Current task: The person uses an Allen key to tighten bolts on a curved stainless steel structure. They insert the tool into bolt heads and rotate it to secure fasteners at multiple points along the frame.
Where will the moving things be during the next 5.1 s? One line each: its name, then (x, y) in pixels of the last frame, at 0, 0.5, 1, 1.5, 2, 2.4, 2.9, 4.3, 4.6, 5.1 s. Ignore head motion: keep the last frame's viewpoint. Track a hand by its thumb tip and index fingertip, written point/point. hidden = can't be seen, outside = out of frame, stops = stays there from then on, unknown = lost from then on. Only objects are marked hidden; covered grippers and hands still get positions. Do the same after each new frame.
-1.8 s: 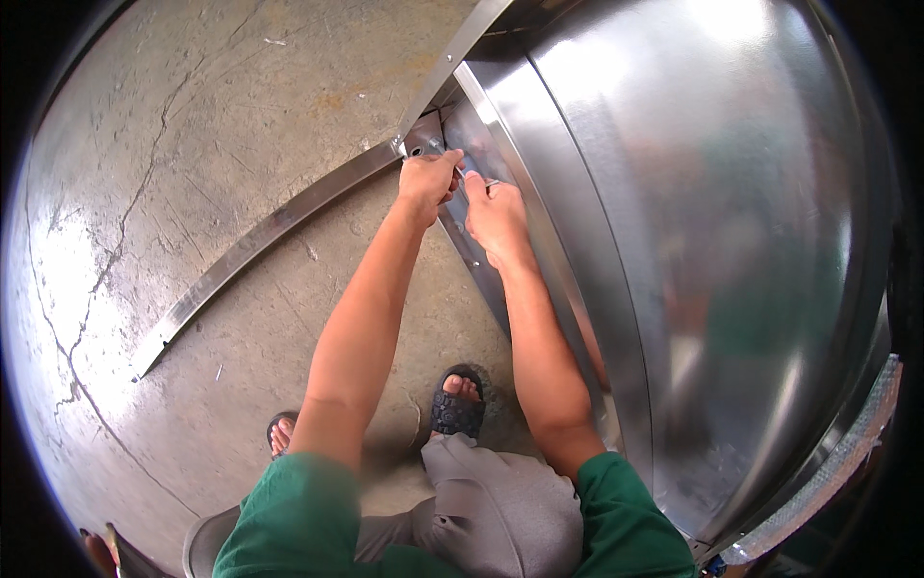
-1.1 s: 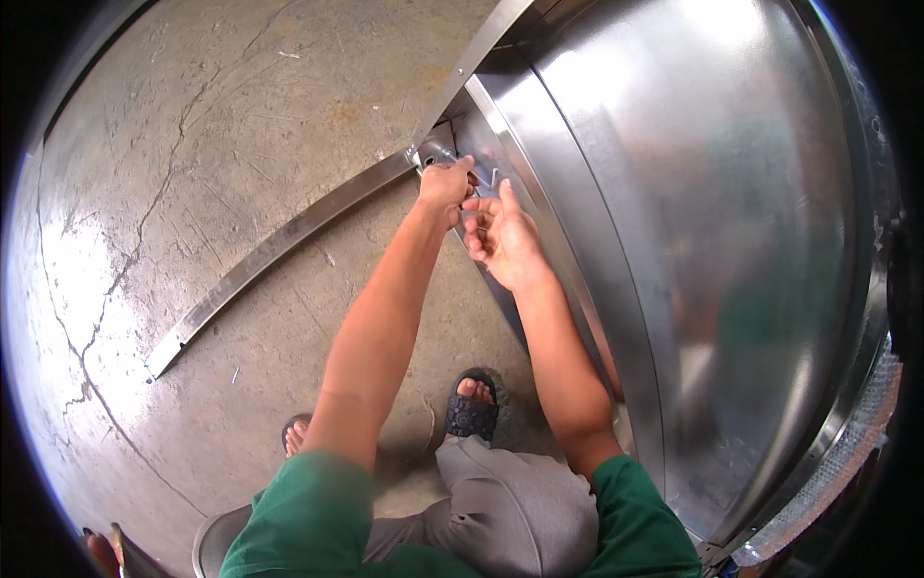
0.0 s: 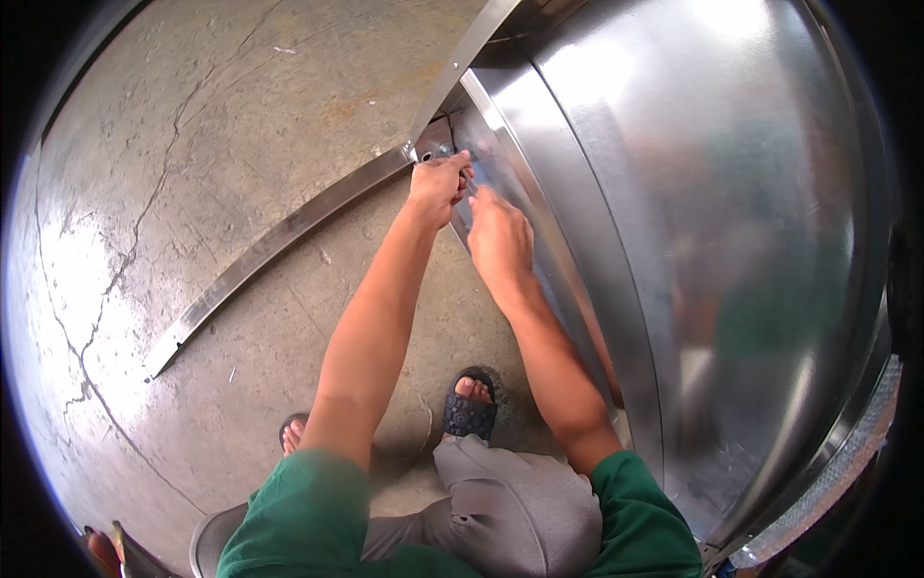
silver L-shaped Allen key: (471, 185) (475, 192) (463, 179) (468, 181) (474, 184) (471, 171) (476, 170) (476, 181) (483, 164) (478, 176)
right hand: (471, 200)/(484, 198) (498, 188)/(477, 209) (472, 185)/(477, 196) (484, 177)/(474, 203) (488, 197)/(505, 191) (484, 173)/(475, 169) (474, 177)/(481, 193) (479, 192)/(492, 185) (505, 177)/(478, 206) (484, 190)/(495, 192)

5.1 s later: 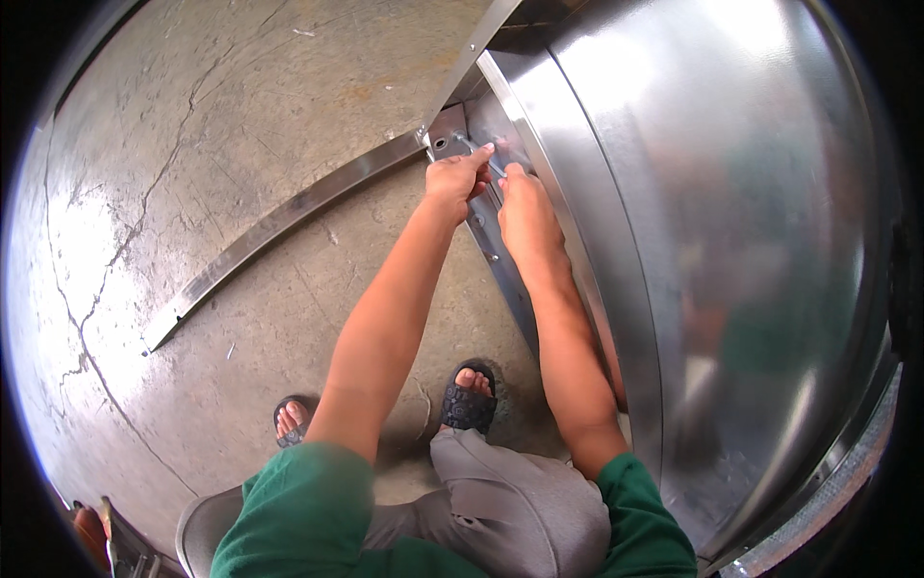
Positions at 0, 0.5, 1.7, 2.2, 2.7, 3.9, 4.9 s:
right hand: (497, 178)/(507, 181) (498, 176)/(495, 167) (493, 183)/(483, 201) (488, 175)/(486, 182) (499, 171)/(505, 171) (497, 193)/(516, 169) (499, 199)/(494, 210)

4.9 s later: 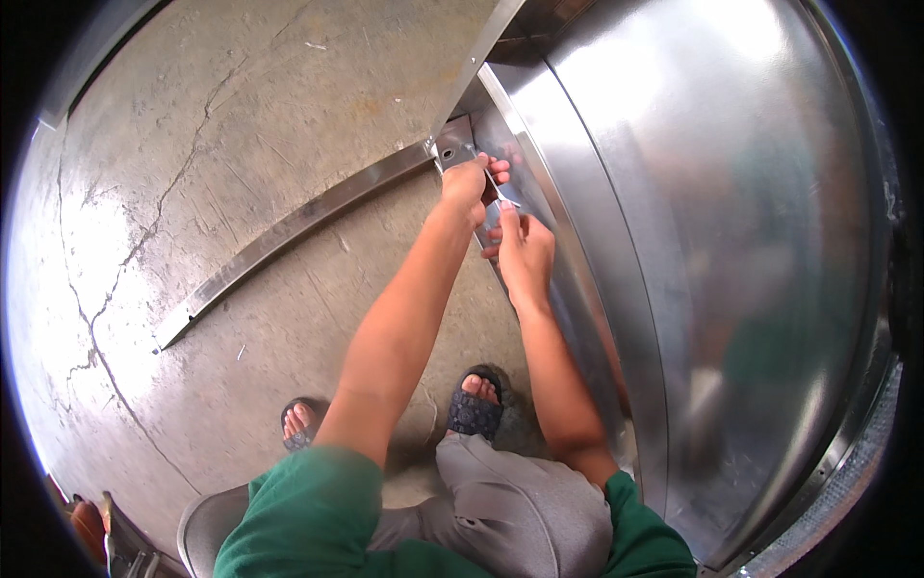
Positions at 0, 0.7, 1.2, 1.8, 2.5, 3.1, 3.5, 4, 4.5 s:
silver L-shaped Allen key: (492, 184) (496, 186) (489, 210) (510, 270) (513, 285) (505, 279) (509, 244) (640, 71) outside
left hand: (483, 153)/(493, 159) (485, 160)/(495, 164) (478, 180)/(499, 188) (472, 207)/(467, 208) (482, 205)/(477, 201) (508, 202)/(496, 201) (494, 188)/(499, 202) (660, 7)/(643, 54) outside
right hand: (504, 207)/(499, 218) (507, 197)/(515, 195) (498, 234)/(506, 236) (520, 291)/(524, 291) (516, 297)/(519, 295) (509, 299)/(512, 296) (538, 304)/(546, 296) (669, 174)/(645, 163) outside

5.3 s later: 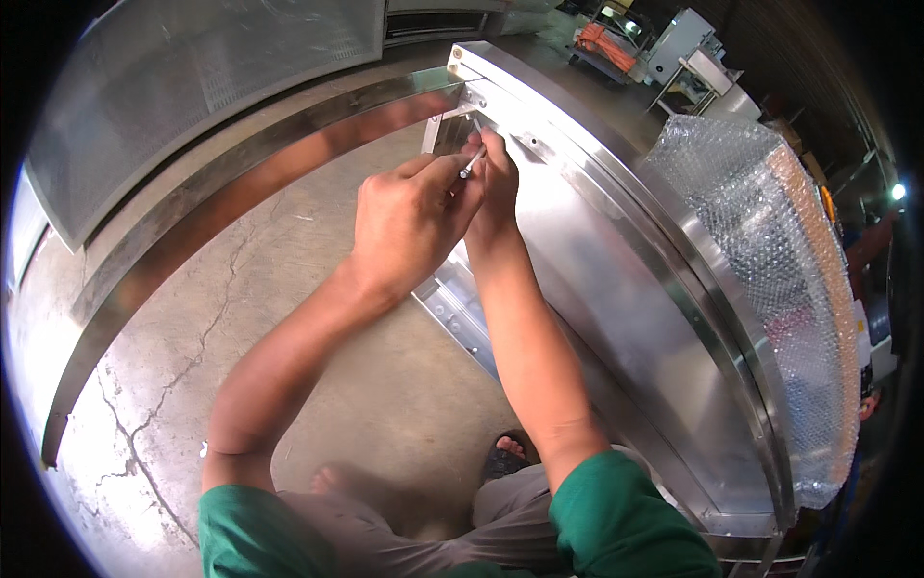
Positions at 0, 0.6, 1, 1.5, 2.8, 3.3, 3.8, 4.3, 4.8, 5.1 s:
silver L-shaped Allen key: (472, 162) (490, 161) (444, 172) (433, 164) (438, 168) (432, 179) (440, 168) (482, 151) (455, 172) (401, 171)
left hand: (475, 176)/(467, 162) (486, 182)/(496, 162) (436, 198)/(431, 187) (414, 183)/(416, 167) (401, 212)/(403, 202) (403, 202)/(393, 204) (438, 178)/(441, 151) (480, 88)/(420, 28) (449, 83)/(383, 95) (447, 105)/(375, 80)
right hand: (491, 127)/(474, 139) (475, 127)/(464, 134) (471, 120)/(461, 135) (475, 121)/(454, 133) (428, 163)/(430, 171) (475, 135)/(448, 150) (473, 130)/(456, 151) (462, 125)/(475, 148) (473, 117)/(464, 146) (457, 116)/(437, 136)

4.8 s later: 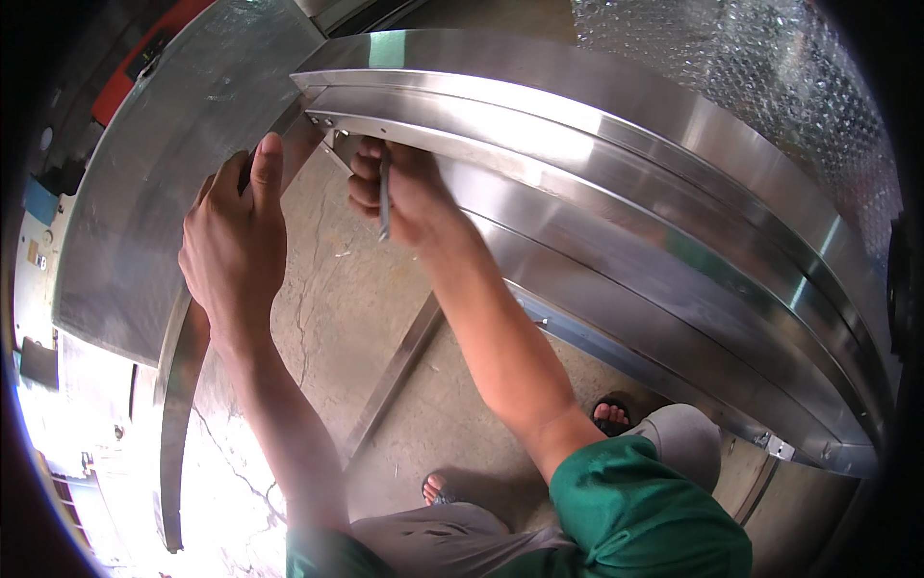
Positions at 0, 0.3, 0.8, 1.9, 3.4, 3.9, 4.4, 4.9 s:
silver L-shaped Allen key: (384, 188) (336, 216) (347, 208) (346, 205) (339, 225) (329, 226) (339, 210) (325, 221)
left hand: (277, 134)/(257, 174) (290, 156)/(244, 165) (335, 238)/(244, 151) (335, 248)/(254, 147) (333, 258)/(259, 139) (331, 256)/(267, 127) (336, 246)/(261, 130) (297, 240)/(263, 131)
right hand: (371, 116)/(374, 156) (357, 124)/(354, 156) (353, 135)/(349, 141) (355, 128)/(357, 162) (369, 126)/(357, 171) (354, 118)/(352, 157) (363, 121)/(353, 163) (342, 133)/(349, 143)

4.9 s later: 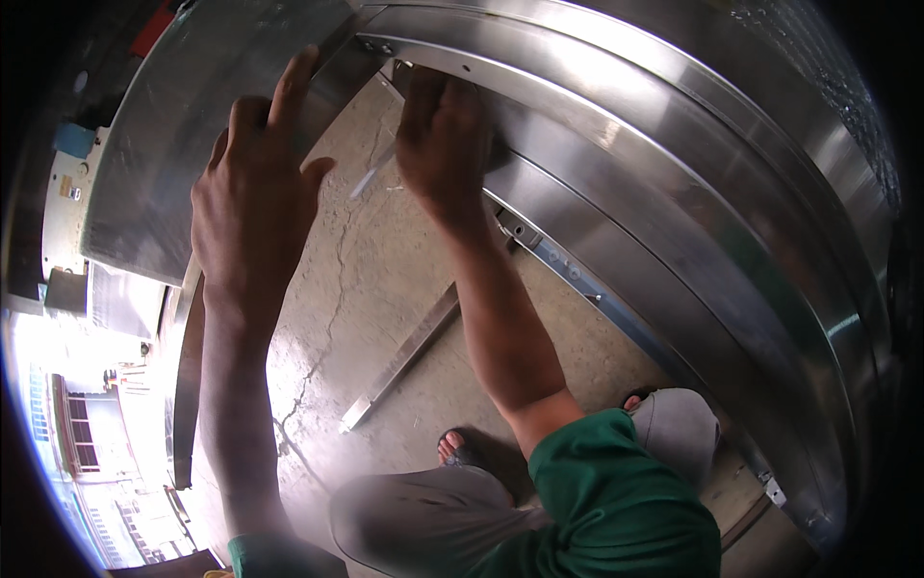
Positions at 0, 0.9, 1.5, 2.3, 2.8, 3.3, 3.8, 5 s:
silver L-shaped Allen key: (378, 163) (375, 150) (391, 158) (432, 116) (427, 116) (395, 155) (439, 108) (434, 112)
left hand: (343, 180)/(309, 55) (354, 185)/(303, 63) (345, 198)/(373, 117) (399, 122)/(434, 103) (395, 142)/(418, 114) (351, 186)/(369, 165) (445, 127)/(324, 150) (397, 141)/(417, 134)
right hand: (409, 64)/(416, 76) (416, 71)/(416, 80) (415, 77)/(411, 71) (438, 72)/(446, 89) (434, 75)/(440, 97) (451, 64)/(439, 103) (443, 51)/(453, 83) (427, 73)/(436, 91)

